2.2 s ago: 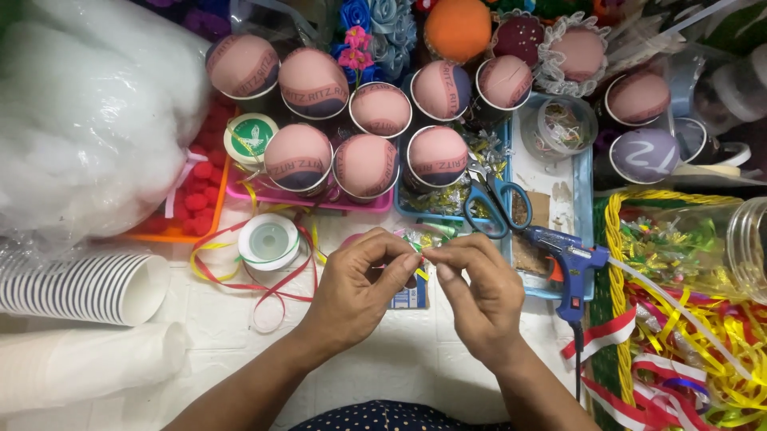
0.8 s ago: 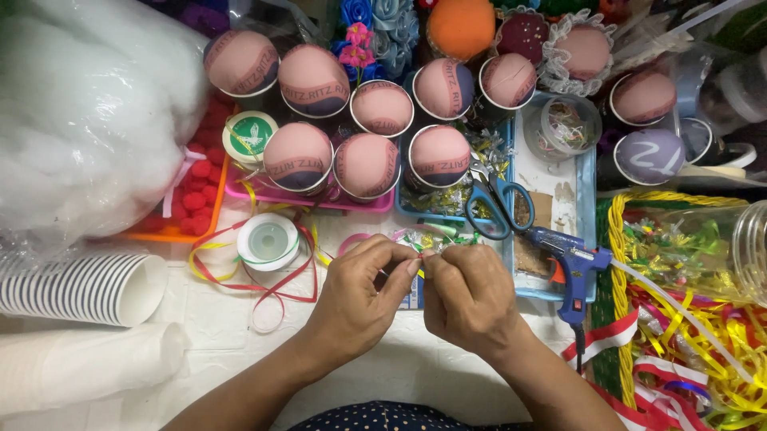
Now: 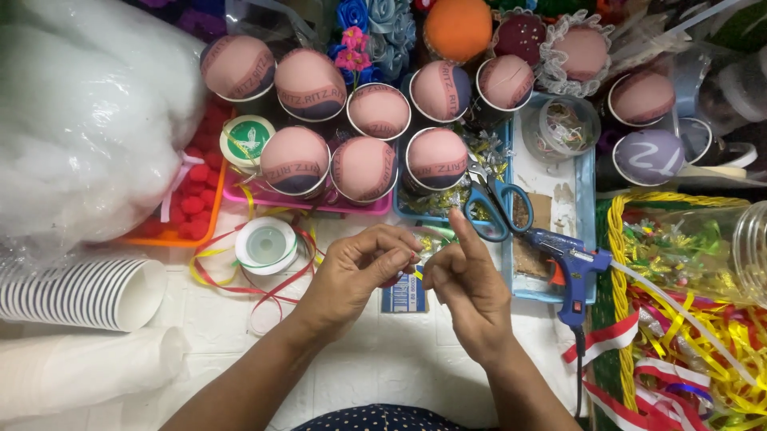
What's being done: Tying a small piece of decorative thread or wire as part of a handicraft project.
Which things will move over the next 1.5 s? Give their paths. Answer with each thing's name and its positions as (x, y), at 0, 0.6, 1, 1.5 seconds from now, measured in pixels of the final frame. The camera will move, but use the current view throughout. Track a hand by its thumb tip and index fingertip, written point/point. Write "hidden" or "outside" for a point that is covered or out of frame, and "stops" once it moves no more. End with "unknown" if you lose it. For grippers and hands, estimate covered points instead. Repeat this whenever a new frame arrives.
right hand: (438, 271)/(455, 217) (414, 273)/(417, 268) (428, 265)/(425, 273) (419, 275)/(416, 279)

